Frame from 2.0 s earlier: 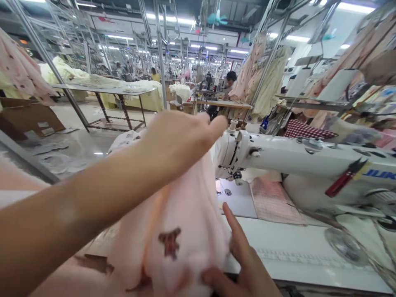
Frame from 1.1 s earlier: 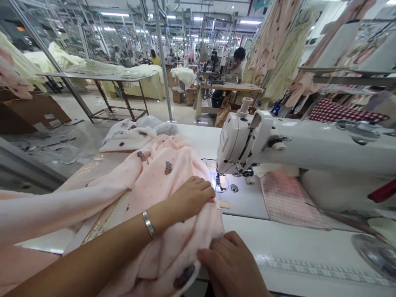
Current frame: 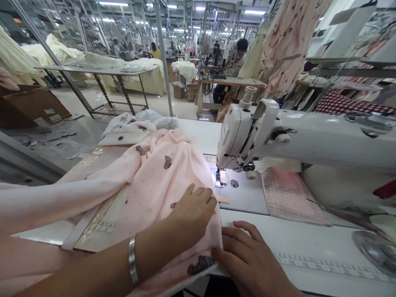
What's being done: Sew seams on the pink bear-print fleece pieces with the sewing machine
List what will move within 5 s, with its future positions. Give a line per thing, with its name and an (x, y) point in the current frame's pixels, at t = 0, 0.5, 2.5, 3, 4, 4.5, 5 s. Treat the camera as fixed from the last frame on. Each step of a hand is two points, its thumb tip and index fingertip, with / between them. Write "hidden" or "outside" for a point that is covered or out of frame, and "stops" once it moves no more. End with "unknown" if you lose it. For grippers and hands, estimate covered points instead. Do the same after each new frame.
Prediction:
pink bear-print fleece piece: (158, 198) (164, 185) (154, 187) (154, 190) (158, 184) (161, 169) (159, 164)
left hand: (209, 207)/(214, 203) (216, 194)/(220, 181) (185, 213)/(193, 192) (200, 202)/(202, 204) (210, 204)/(219, 198) (210, 191)/(217, 186) (198, 190)/(206, 181)
right hand: (227, 256)/(212, 254) (226, 215)/(215, 217) (173, 168)/(167, 157) (228, 194)/(222, 192) (238, 180)/(235, 183) (231, 179)/(232, 173) unknown

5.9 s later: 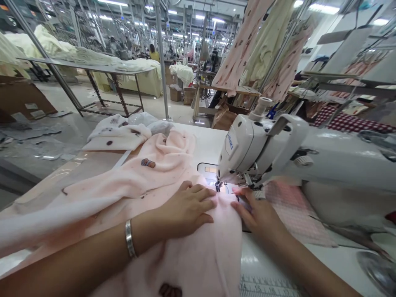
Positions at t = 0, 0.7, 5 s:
right hand: (233, 205)/(230, 198) (240, 195)/(237, 199) unknown

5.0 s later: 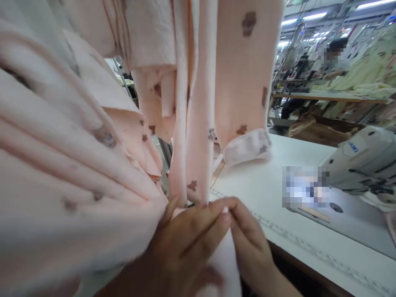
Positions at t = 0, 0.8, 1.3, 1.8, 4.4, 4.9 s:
pink bear-print fleece piece: (217, 260) (210, 260) (206, 197) (295, 194) (297, 229) (303, 195)
left hand: (216, 241)/(221, 217) (229, 211)/(220, 221) (180, 138)/(181, 144) (250, 144)/(248, 139) (332, 223)/(321, 201) (366, 240)/(354, 196)
right hand: (217, 211)/(208, 209) (221, 231)/(224, 225) (235, 263)/(228, 249) unknown

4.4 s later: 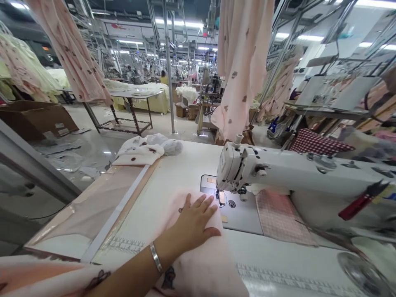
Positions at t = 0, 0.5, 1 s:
pink bear-print fleece piece: (201, 252) (175, 238) hidden
left hand: (223, 232)/(219, 207) (212, 283)/(212, 222) unknown

